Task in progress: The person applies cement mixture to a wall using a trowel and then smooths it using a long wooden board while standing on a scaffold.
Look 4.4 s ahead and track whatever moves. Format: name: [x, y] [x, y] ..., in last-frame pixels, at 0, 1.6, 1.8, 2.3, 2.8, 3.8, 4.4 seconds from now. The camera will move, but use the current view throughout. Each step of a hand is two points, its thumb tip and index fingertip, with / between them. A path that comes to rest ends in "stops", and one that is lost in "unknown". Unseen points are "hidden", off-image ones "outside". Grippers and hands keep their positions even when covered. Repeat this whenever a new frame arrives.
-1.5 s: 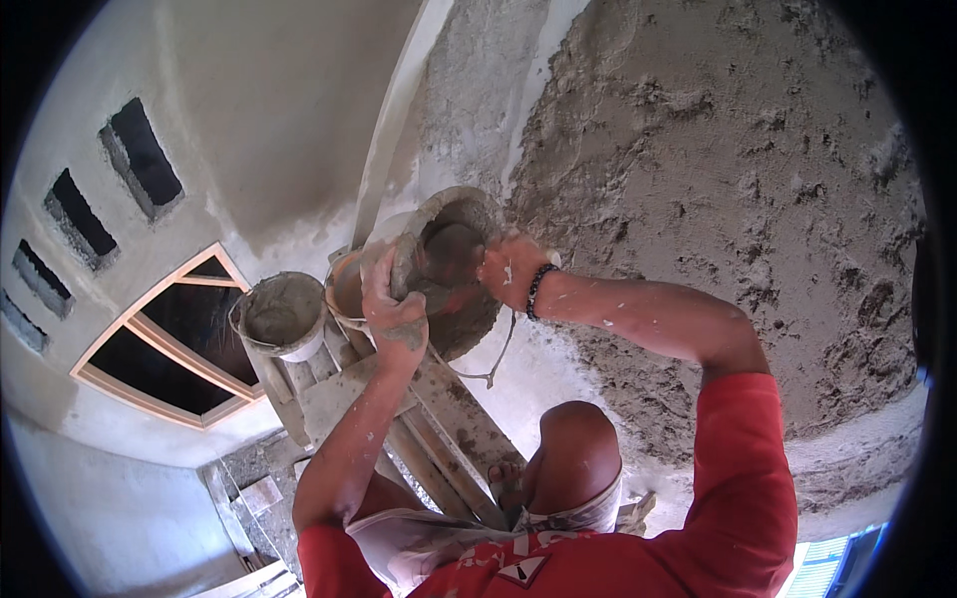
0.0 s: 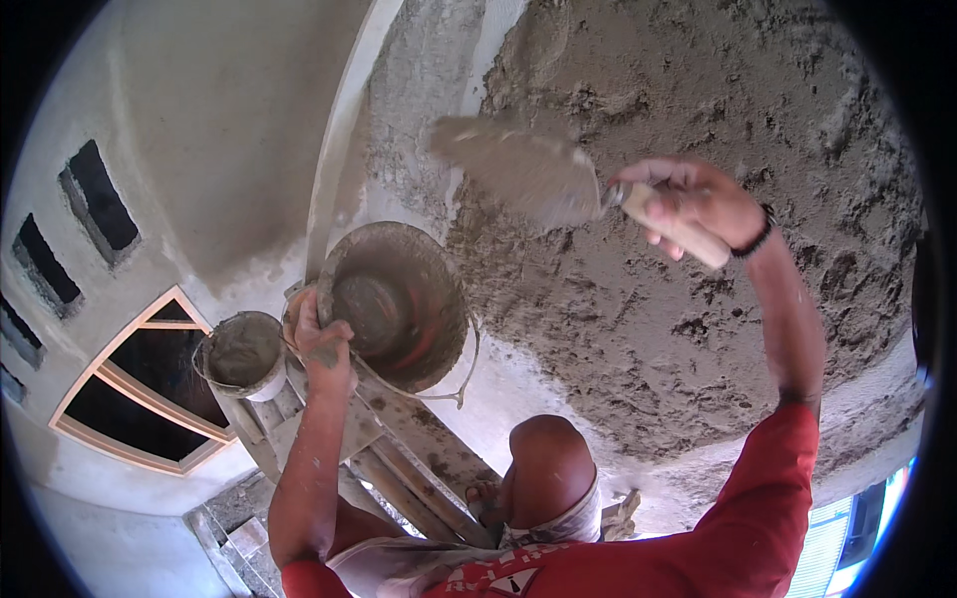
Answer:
dark mortar-coated bucket with wire handle: [393, 306] [410, 306] [405, 312] [400, 317] [400, 309] [375, 288] [371, 296]
trowel with wooden handle: [583, 191] [433, 265] [442, 327] [409, 289] [420, 274] [428, 301] [555, 77]
left hand: [345, 329]/[331, 287] [361, 329]/[344, 279] [361, 331]/[347, 283] [358, 335]/[353, 284] [367, 330]/[355, 286] [331, 315]/[313, 271] [324, 327]/[311, 290]
right hand: [644, 209]/[616, 183] [474, 292]/[454, 276] [480, 325]/[459, 315] [458, 306]/[443, 291] [437, 301]/[440, 286] [442, 300]/[440, 292] [640, 95]/[595, 62]

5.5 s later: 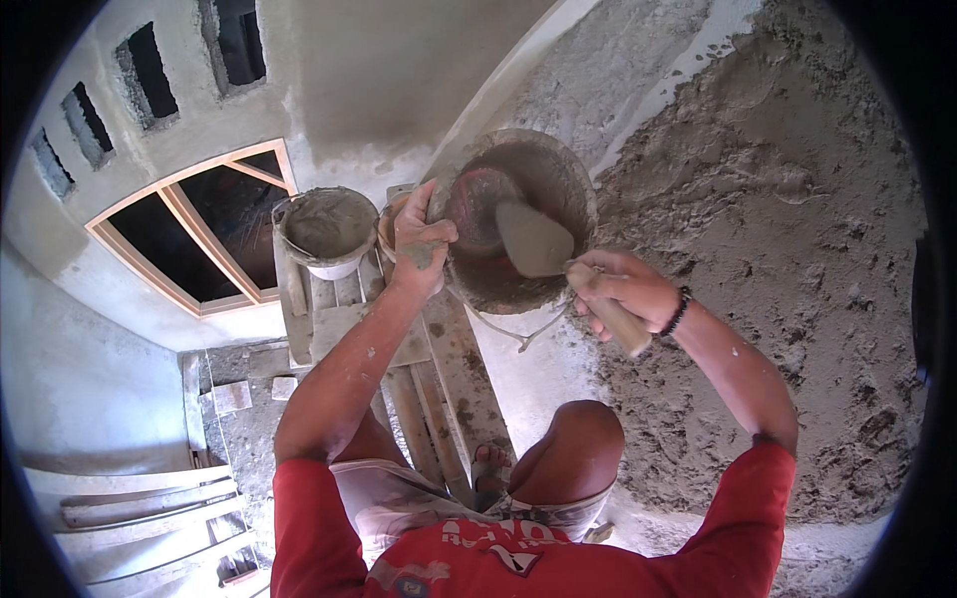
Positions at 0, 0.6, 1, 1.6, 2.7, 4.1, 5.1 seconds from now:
dark mortar-coated bucket with wire handle: [516, 220] [509, 230] [506, 238] [513, 268] [488, 240] outside outside
trowel with wooden handle: [568, 266] [540, 243] [548, 226] [567, 349] [854, 105] hidden [507, 269]
left hand: [453, 227]/[444, 182] [452, 234]/[457, 186] [484, 235]/[492, 190] [486, 242]/[493, 204] [429, 235]/[426, 207] outside [325, 531]/[318, 525]
right hand: [584, 287]/[576, 279] [582, 265]/[568, 246] [565, 258]/[568, 253] [558, 340]/[547, 332] [870, 137]/[863, 125] [448, 310]/[439, 297] [536, 288]/[527, 263]

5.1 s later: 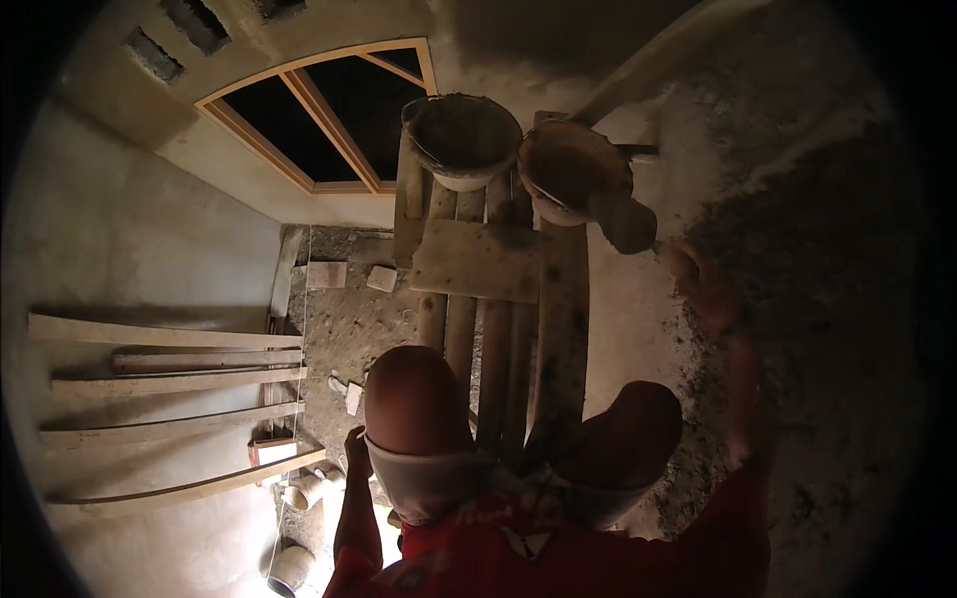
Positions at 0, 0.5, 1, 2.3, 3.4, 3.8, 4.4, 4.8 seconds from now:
trowel with wooden handle: [649, 242] [609, 169] [635, 172] stops
long wooden screed board: [650, 63] [650, 63] [650, 63] [707, 13] [822, 323] [757, 462] [630, 476] [628, 431]
left hand: [369, 434]/[365, 425] [377, 427]/[376, 420] [400, 245]/[398, 237] [716, 39]/[698, 14] [864, 451]/[878, 434] [765, 361]/[767, 310] [639, 366]/[624, 366] [644, 334]/[632, 334]
right hand: [674, 278]/[673, 246] [631, 170]/[631, 158] [614, 402]/[615, 391] [629, 432]/[627, 437] unknown

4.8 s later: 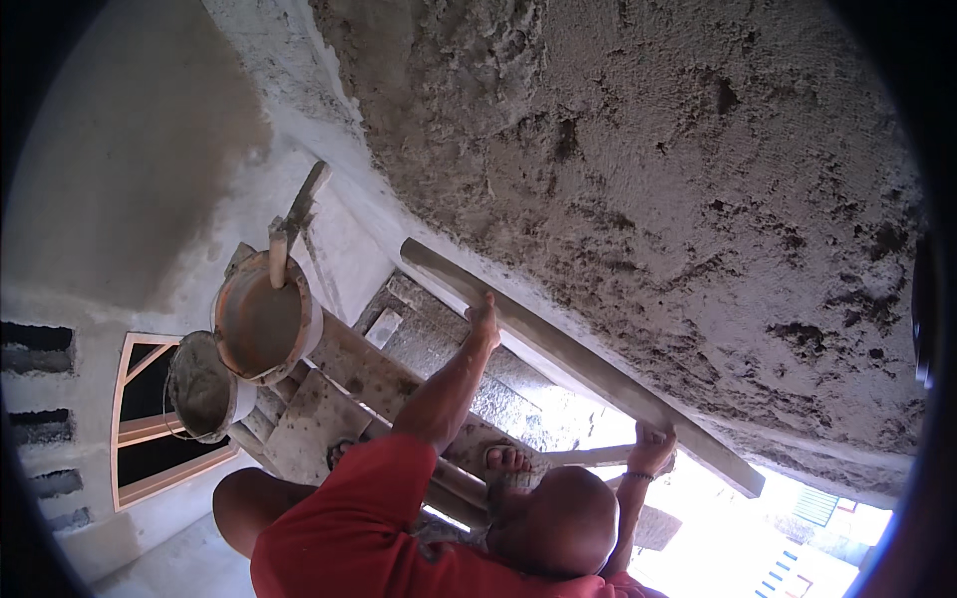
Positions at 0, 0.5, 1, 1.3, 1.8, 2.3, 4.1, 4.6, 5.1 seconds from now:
long wooden screed board: [576, 362] [573, 341] [559, 320] [559, 312] [564, 291] [606, 270] [188, 195] [109, 161] [95, 336]
left hand: [487, 293]/[482, 299] [480, 270]/[476, 288] [447, 230]/[451, 245] [441, 221]/[445, 235] [434, 195]/[444, 204] [484, 167]/[475, 188] [124, 426]/[112, 380] [123, 417]/[119, 372] [104, 379]/[101, 334]
right hand: [648, 428]/[665, 420] [666, 403]/[660, 394] [665, 387]/[659, 377] [676, 391]/[665, 377] [707, 405]/[697, 387] [734, 421]/[745, 407] unknown

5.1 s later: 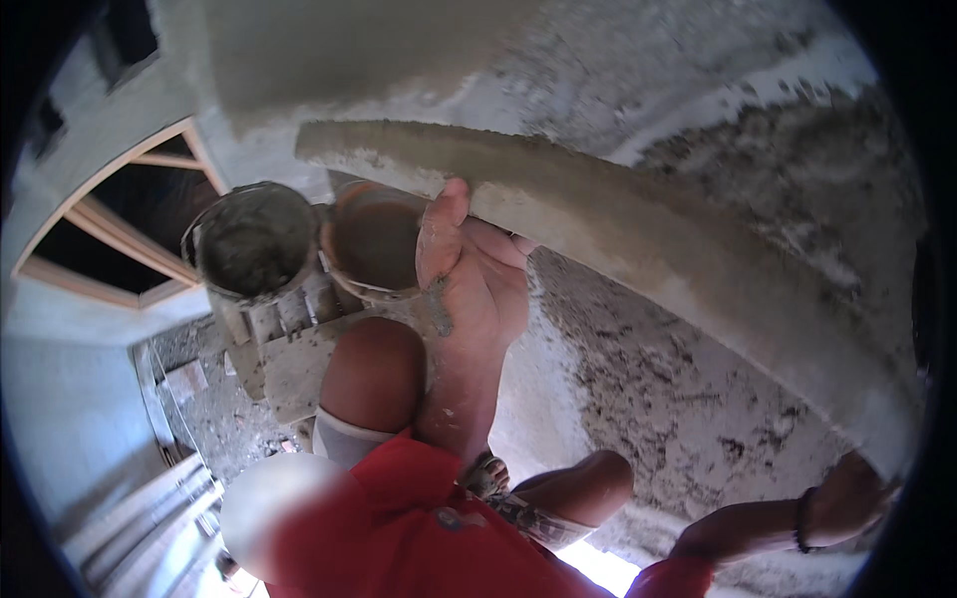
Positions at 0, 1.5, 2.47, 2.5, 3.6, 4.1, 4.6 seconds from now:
long wooden screed board: [665, 254] [576, 390] [618, 382] [618, 381] [657, 371] [760, 327] [760, 337]
left hand: [449, 187]/[481, 154] [545, 300]/[534, 303] [607, 297]/[591, 300] [607, 297]/[591, 301] [660, 278]/[642, 278] [761, 169]/[737, 168] [778, 219]/[749, 208]

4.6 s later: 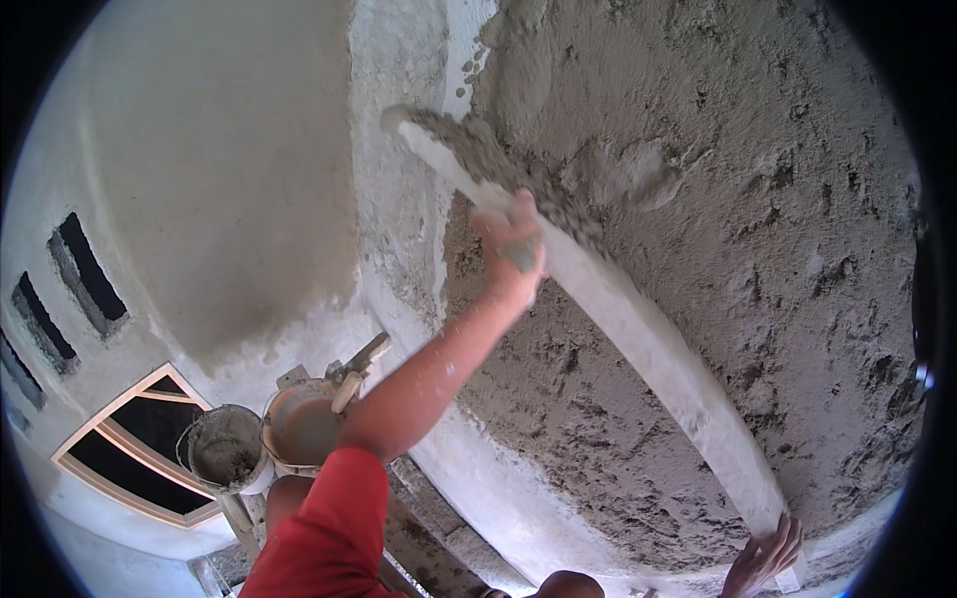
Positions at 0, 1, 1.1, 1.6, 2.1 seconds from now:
long wooden screed board: [628, 321] [756, 172] [787, 154] [753, 228] [682, 368]
left hand: [534, 196]/[515, 216] outside outside [543, 38]/[541, 55] [571, 234]/[552, 252]
right hand: [756, 533]/[787, 511] [849, 437]/[884, 414] [864, 420]/[898, 397] [844, 486]/[875, 457] [792, 544]/[820, 526]

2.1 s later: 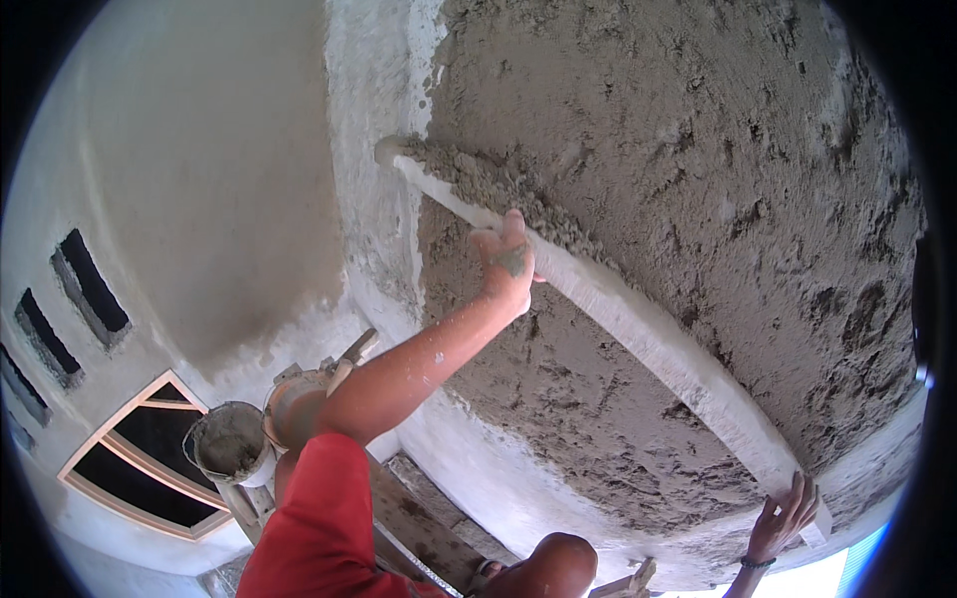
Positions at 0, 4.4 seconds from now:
long wooden screed board: [631, 321] [406, 342]
left hand: [519, 213]/[507, 231] [278, 299]/[293, 300]
right hand: [778, 495]/[804, 474] [839, 443]/[868, 413]

